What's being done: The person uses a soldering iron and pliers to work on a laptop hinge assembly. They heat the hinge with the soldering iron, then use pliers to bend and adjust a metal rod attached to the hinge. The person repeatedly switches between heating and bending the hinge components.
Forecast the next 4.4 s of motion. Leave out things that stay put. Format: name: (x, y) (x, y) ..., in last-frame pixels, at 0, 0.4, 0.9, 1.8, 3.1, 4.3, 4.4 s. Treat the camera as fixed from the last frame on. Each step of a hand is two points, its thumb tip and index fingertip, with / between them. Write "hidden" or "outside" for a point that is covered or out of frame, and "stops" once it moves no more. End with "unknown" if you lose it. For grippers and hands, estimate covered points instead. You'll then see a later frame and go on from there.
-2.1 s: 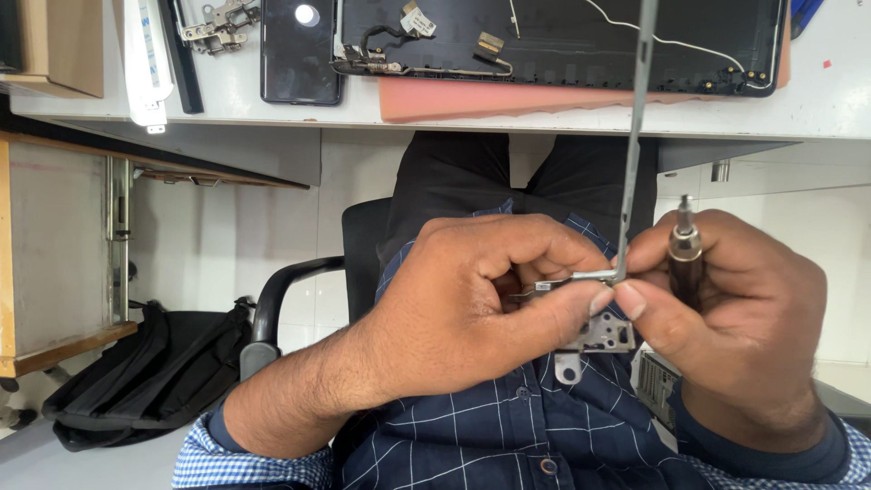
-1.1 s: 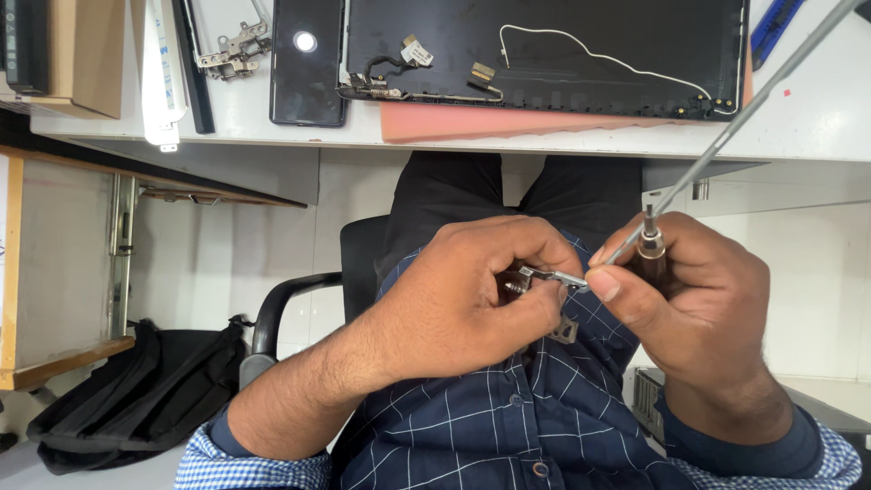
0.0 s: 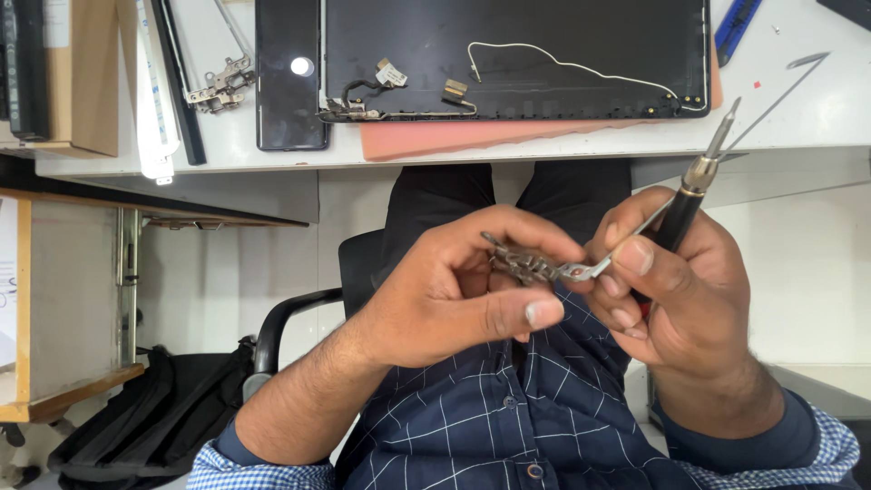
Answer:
metal laptop hinge with long rod: (578, 271) (545, 255) (548, 266) (552, 266) (510, 245) (285, 158) (280, 160)
black precision screwdriver with red cap: (683, 207) (660, 217) (674, 254) (677, 262) (834, 95) hidden hidden
left hand: (545, 304)/(567, 248) (506, 266)/(535, 252) (490, 266)/(534, 259) (490, 256)/(533, 255) (481, 266)/(503, 256) (258, 171)/(290, 177) (254, 169)/(286, 178)
right hand: (642, 248)/(616, 244) (645, 245)/(594, 246) (654, 284)/(591, 267) (655, 294)/(593, 280) (818, 138)/(837, 100) outside outside

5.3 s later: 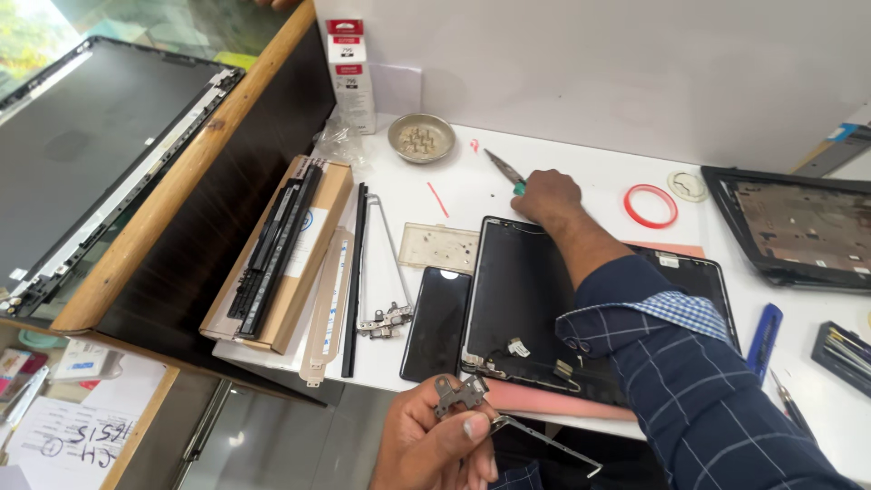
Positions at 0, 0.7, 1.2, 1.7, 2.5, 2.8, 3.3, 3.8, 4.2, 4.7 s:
metal laptop hinge with long rod: (493, 415) (518, 389) outside outside outside outside outside outside outside outside
green-handled needle-nose pliers: (519, 184) (754, 233) outside outside outside outside outside outside outside outside
left hand: (476, 419)/(485, 416) (487, 395)/(505, 391) outside outside outside outside outside outside outside outside
right hand: (508, 201)/(530, 192) (771, 299)/(743, 295) outside outside outside outside outside outside outside outside

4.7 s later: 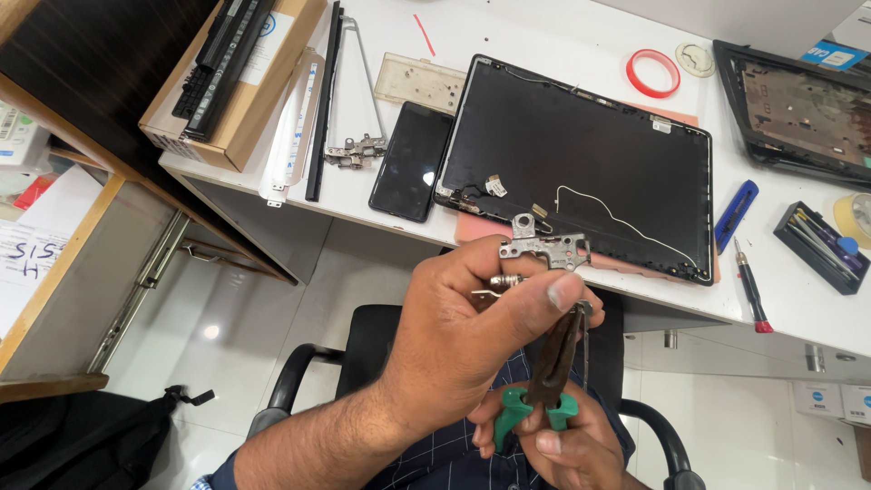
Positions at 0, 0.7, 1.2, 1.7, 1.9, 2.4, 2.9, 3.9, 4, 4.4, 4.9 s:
metal laptop hinge with long rod: (574, 283) (593, 307) (604, 316) (598, 299) (600, 299) (603, 307) (598, 314) (586, 288) (585, 285) (584, 282) (592, 290)
green-handled needle-nose pliers: (544, 389) (547, 411) (549, 414) (549, 398) (548, 398) (550, 400) (549, 402) (549, 383) (546, 382) (551, 380) (558, 386)
left hand: (561, 289)/(574, 303) (584, 353)/(595, 305) (602, 359)/(618, 314) (578, 316)/(607, 306) (570, 310)/(604, 310) (568, 308)/(603, 308) (573, 317)/(597, 328) (564, 293)/(591, 313) (560, 292)/(587, 312) (556, 286)/(589, 303) (564, 289)/(597, 305)
right hand: (548, 432)/(514, 404) (551, 450)/(517, 420) (552, 451)/(504, 431) (557, 440)/(516, 438) (554, 444)/(513, 440) (556, 447)/(514, 444) (551, 447)/(511, 426) (555, 426)/(518, 427) (554, 423)/(517, 422) (553, 423)/(520, 422) (557, 432)/(530, 431)

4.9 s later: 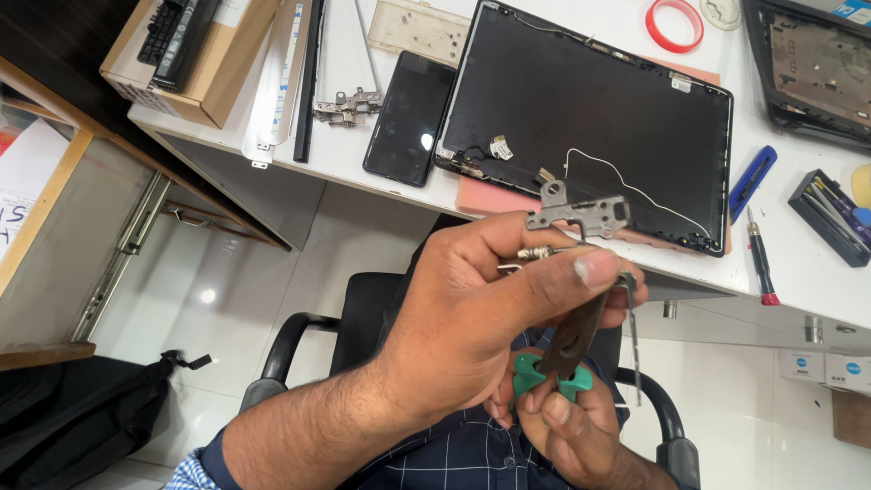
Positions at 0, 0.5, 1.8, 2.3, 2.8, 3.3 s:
metal laptop hinge with long rod: (612, 264) (614, 262) (583, 239) (542, 227) (546, 256) (566, 260)
green-handled needle-nose pliers: (561, 359) (558, 358) (559, 377) (554, 388) (606, 388) (603, 370)
left hand: (583, 263)/(616, 280) (586, 257)/(620, 274) (578, 265)/(588, 229) (546, 266)/(552, 250) (494, 251)/(551, 260) (545, 271)/(570, 253)
right hand: (559, 405)/(531, 404) (558, 407)/(522, 400) (579, 420)/(534, 423) (580, 430)/(547, 434) (641, 424)/(614, 437) (606, 393)/(582, 372)

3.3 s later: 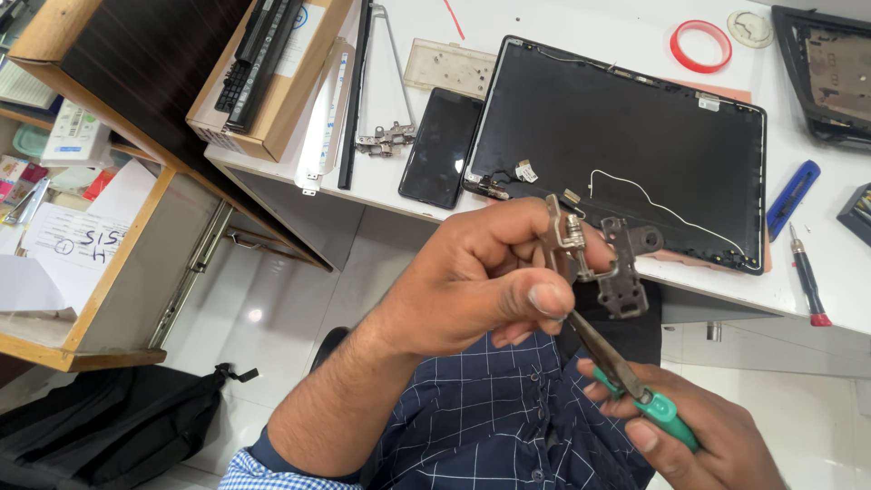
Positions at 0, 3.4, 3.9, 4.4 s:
metal laptop hinge with long rod: (578, 272) (599, 239) (448, 254) (494, 272)
left hand: (556, 281)/(585, 266) (593, 293)/(579, 272) (573, 364)/(582, 352) (579, 371)/(586, 350)

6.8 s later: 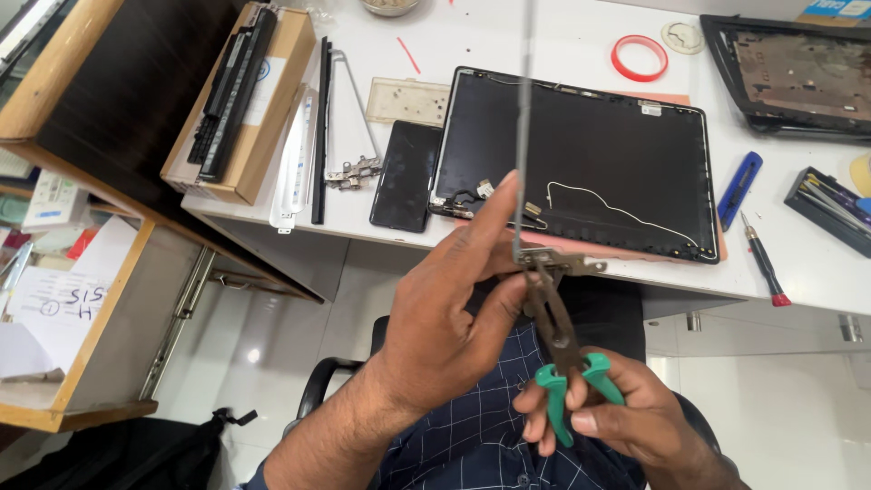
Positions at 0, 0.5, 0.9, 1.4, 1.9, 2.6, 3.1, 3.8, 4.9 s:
metal laptop hinge with long rod: (525, 256) (534, 261) (531, 258) (530, 258) (536, 257) (522, 241) (535, 253) (539, 259) (544, 253)
left hand: (528, 280)/(508, 182) (529, 289)/(523, 193) (528, 286)/(519, 196) (529, 284)/(521, 196) (528, 288)/(523, 205) (528, 272)/(529, 227) (537, 289)/(538, 240) (542, 295)/(544, 244) (548, 291)/(545, 247)
right hand: (581, 411)/(570, 399) (593, 409)/(584, 398) (599, 400)/(580, 394) (614, 390)/(587, 398) (611, 398)/(586, 401) (590, 392)/(564, 385) (586, 396)/(555, 385) (586, 398)/(558, 394) (588, 376)/(563, 379)

